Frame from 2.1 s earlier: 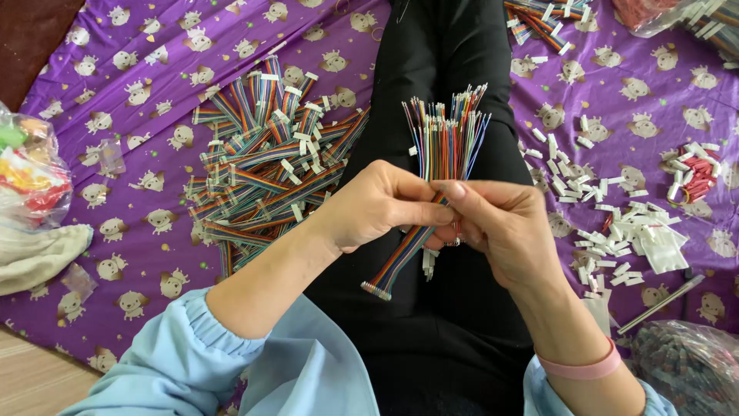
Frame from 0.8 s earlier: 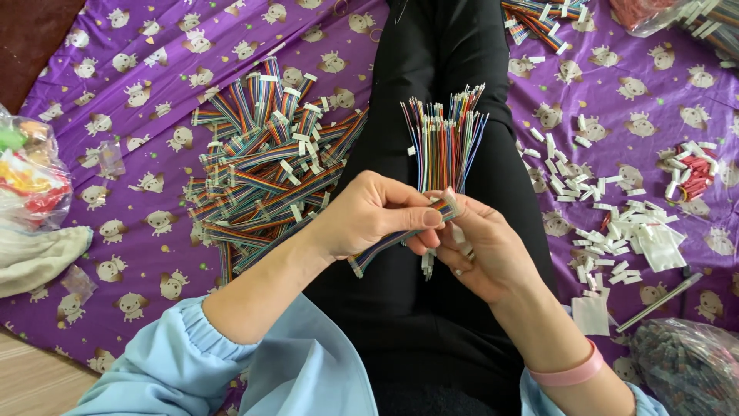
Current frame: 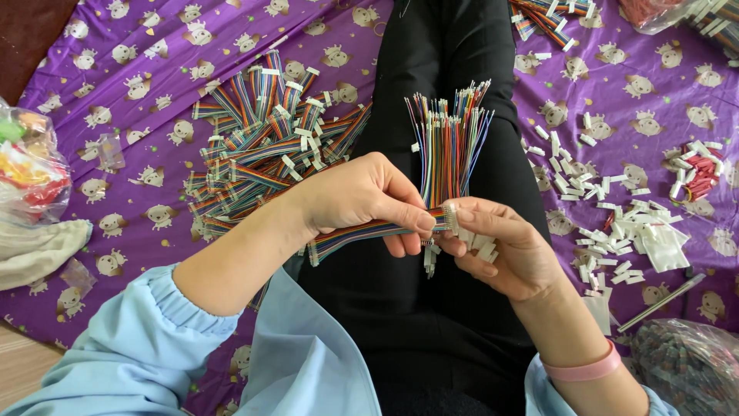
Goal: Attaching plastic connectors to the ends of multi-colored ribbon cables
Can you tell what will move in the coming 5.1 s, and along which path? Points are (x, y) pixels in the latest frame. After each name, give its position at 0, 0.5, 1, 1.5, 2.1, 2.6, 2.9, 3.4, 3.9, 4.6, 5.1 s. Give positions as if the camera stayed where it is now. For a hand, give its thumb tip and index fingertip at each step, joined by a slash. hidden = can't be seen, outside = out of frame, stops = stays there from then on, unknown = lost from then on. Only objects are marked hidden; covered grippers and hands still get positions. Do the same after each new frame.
rainbow ribbon cable: (379, 230) (372, 232) (367, 232) (363, 235) (366, 238) (370, 237) (369, 233) (375, 224) (313, 219) (236, 252) (236, 252)
rainbow ribbon cable: hidden hidden hidden hidden hidden hidden hidden hidden hidden (455, 175) (438, 153)
white plastic connector: (451, 216) (447, 222) (443, 228) (439, 225) (436, 225) (436, 229) (435, 226) (438, 214) hidden hidden hidden
handful of white plastic connectors: (479, 244) (490, 250) (491, 253) (482, 227) (475, 228) (478, 233) (474, 233) (476, 225) hidden hidden (476, 235)
left hand: (435, 231)/(432, 232) (427, 237)/(425, 238) (419, 238)/(421, 242) (418, 239)/(418, 241) (421, 240)/(419, 243) (413, 236)/(417, 247) (423, 236)/(423, 248) (421, 220)/(414, 231) (406, 211)/(394, 203) (439, 225)/(438, 215) (449, 202)/(456, 210)
right hand: (460, 216)/(437, 211) (457, 224)/(438, 215) (452, 232)/(440, 219) (442, 229)/(437, 218) (437, 228)/(435, 222) (435, 234)/(437, 222) (431, 232)/(433, 221) (437, 216)/(436, 210) (446, 223)/(445, 224) (447, 231)/(442, 244) (427, 230)/(427, 235)

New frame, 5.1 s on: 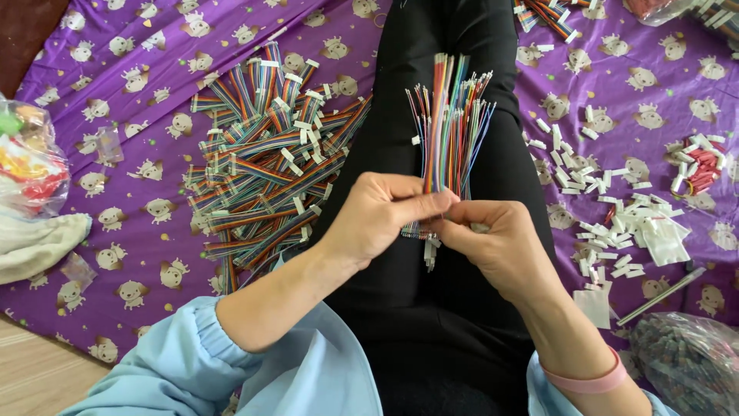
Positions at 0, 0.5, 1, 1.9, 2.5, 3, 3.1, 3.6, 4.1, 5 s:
rainbow ribbon cable: (440, 144) (403, 165) (409, 237) (387, 214) (391, 244) (372, 239) (369, 241) (363, 239) (356, 232) (359, 239)
white plastic connector: hidden hidden hidden (459, 197) (443, 213) (443, 224) (442, 227) (439, 229) (437, 223) (434, 215)
handful of white plastic connectors: (478, 228) (466, 240) (472, 234) (482, 225) (479, 215) (487, 236) (488, 239) (487, 238) (481, 223) (477, 223)
left hand: (452, 194)/(458, 203) (397, 91)/(411, 101) (464, 210)/(464, 209) (435, 194)/(437, 199) (440, 244)/(442, 242) (426, 246)/(427, 243) (425, 247)/(428, 246) (420, 246)/(423, 248) (418, 239)/(418, 238) (424, 226)/(424, 226)
right hand: (429, 223)/(428, 228) (428, 226)/(423, 230) (468, 166)/(454, 173) (468, 196)/(441, 180) (436, 221)/(430, 188) (447, 227)/(436, 219) (446, 229)/(436, 221) (444, 231)/(435, 220) (441, 231)/(435, 219) (432, 220)/(433, 211)

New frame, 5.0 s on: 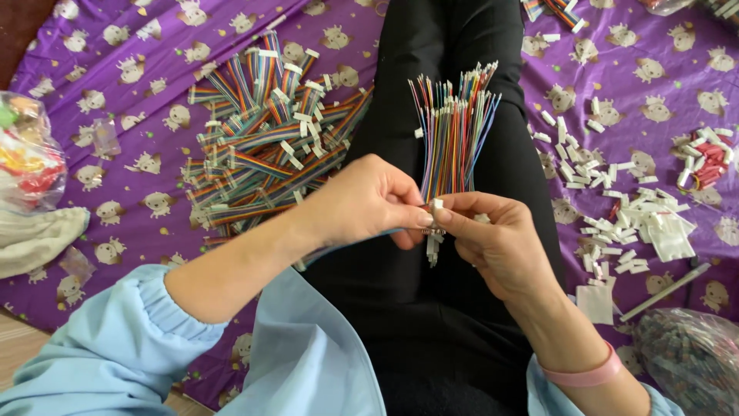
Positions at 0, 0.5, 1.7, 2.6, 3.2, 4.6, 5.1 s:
rainbow ribbon cable: (361, 235) (364, 229) hidden (277, 185) stops
rainbow ribbon cable: hidden hidden hidden (433, 145) (412, 159) (403, 240) (402, 243)
left hand: (428, 222)/(428, 221) (417, 225)/(419, 242) (383, 198)/(387, 159) (450, 219)/(463, 221) (423, 127)/(438, 149) (452, 221)/(453, 227) (447, 215)/(447, 223)
right hand: (436, 215)/(436, 206) (429, 222)/(434, 212) (481, 175)/(473, 188) (429, 230)/(437, 266) (420, 238)/(413, 261) (456, 185)/(436, 193) (469, 179)/(473, 251)

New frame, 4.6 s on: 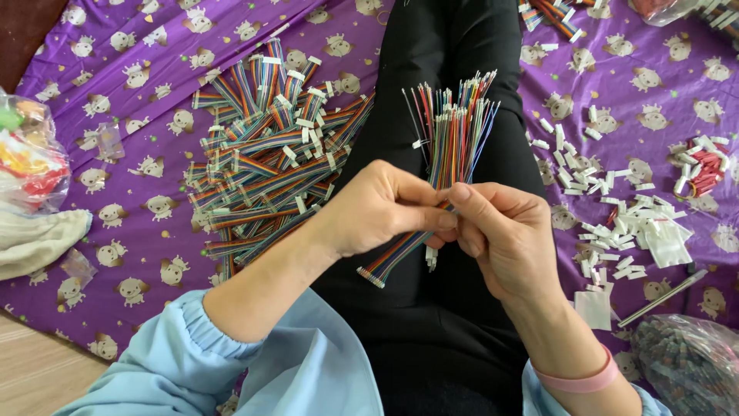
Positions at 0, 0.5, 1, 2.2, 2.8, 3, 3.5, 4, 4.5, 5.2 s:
rainbow ribbon cable: (406, 242) (405, 244) (398, 245) (384, 247) (367, 248) (365, 248) (362, 249) (358, 249) (357, 255) (358, 257)
white plastic connector: hidden hidden hidden (424, 215) (445, 239) (447, 239) (445, 240) stops
left hand: (455, 222)/(456, 229) (450, 217)/(450, 225) (449, 223)/(448, 232) (431, 241)/(429, 244) (422, 255)/(421, 259) stops
right hand: (459, 187)/(438, 195) (471, 181)/(475, 252) (457, 193)/(438, 229) (430, 223)/(418, 210) (452, 242)/(437, 229) (452, 246)/(438, 229) (454, 244)/(440, 230) (449, 249)/(439, 232) (449, 245)/(438, 234) (443, 246)/(441, 235)

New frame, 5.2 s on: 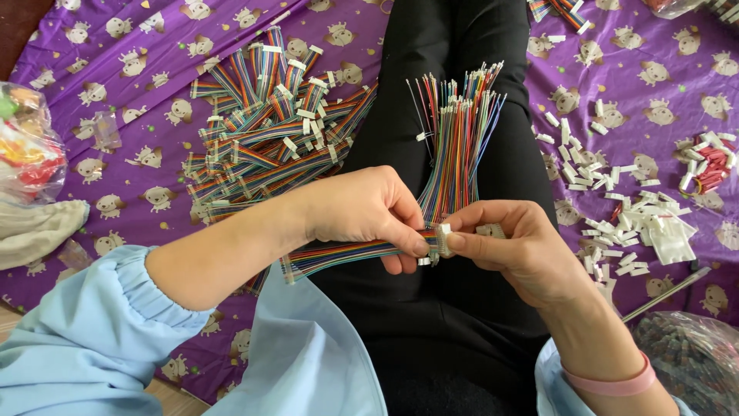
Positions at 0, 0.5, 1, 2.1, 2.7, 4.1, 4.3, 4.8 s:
rainbow ribbon cable: (360, 252) (362, 256) (364, 240) (373, 229) (364, 234) (260, 208) stops
rainbow ribbon cable: hidden hidden hidden hidden hidden (444, 157) (451, 156) (429, 162)
white plastic connector: (445, 237) (439, 234) (438, 236) (435, 218) (427, 219) hidden hidden hidden
handful of white plastic connectors: (490, 231) (485, 236) (484, 242) (472, 228) hidden (482, 247) (476, 246) (475, 248)
left hand: (423, 252)/(427, 252) (430, 247)/(434, 256) (423, 241)/(423, 257) (418, 225)/(411, 233) (415, 232)/(403, 234) (452, 240)/(458, 229) (449, 223)/(462, 220) (452, 171)/(460, 177)
right hand: (447, 242)/(445, 231) (433, 239)/(436, 224) (436, 239)/(434, 229) (433, 219)/(434, 215) (426, 219)/(424, 215) (441, 242)/(434, 252) (430, 240)/(435, 264) (427, 244)/(427, 260)

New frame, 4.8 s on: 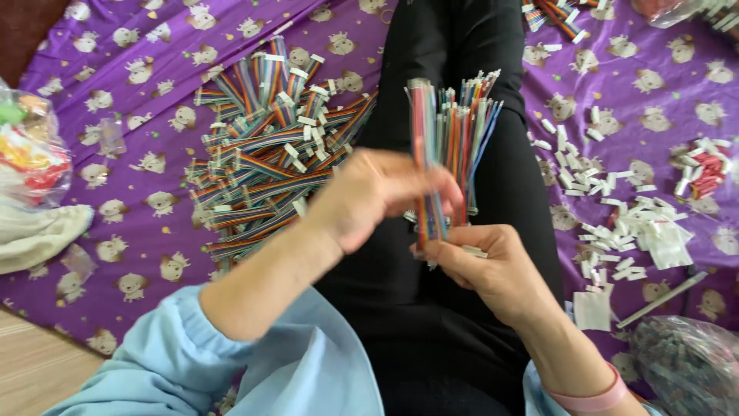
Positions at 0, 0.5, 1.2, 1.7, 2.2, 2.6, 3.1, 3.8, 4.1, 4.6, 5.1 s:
rainbow ribbon cable: (427, 168) (416, 241) (410, 251) (411, 254) (404, 246) (404, 246) (405, 253) (390, 250) (388, 256) (375, 254) (371, 255)
white plastic connector: hidden hidden hidden hidden hidden hidden hidden (453, 206) (438, 230) (453, 244) (449, 246)
handful of white plastic connectors: (473, 252) (488, 239) (510, 220) (513, 223) (516, 226) (515, 227) (508, 224) (471, 251) hidden hidden hidden
left hand: (449, 176)/(457, 182) (472, 213)/(453, 237) (458, 233)/(456, 233) (456, 238)/(455, 236) (454, 228)/(451, 235) (455, 229)/(453, 236) (457, 235)/(455, 234) (438, 245)/(438, 246) (442, 259)/(442, 259) (433, 264)/(431, 264) (428, 262)/(430, 263)
right hand: (426, 248)/(426, 263) (470, 184)/(446, 189) (466, 193)/(453, 198) (465, 191)/(444, 199) (470, 199)/(460, 218) (467, 197)/(451, 207) (458, 193)/(446, 194) (452, 216)/(436, 206) (444, 241)/(428, 227) (457, 249)/(446, 232) (453, 252)/(445, 236)

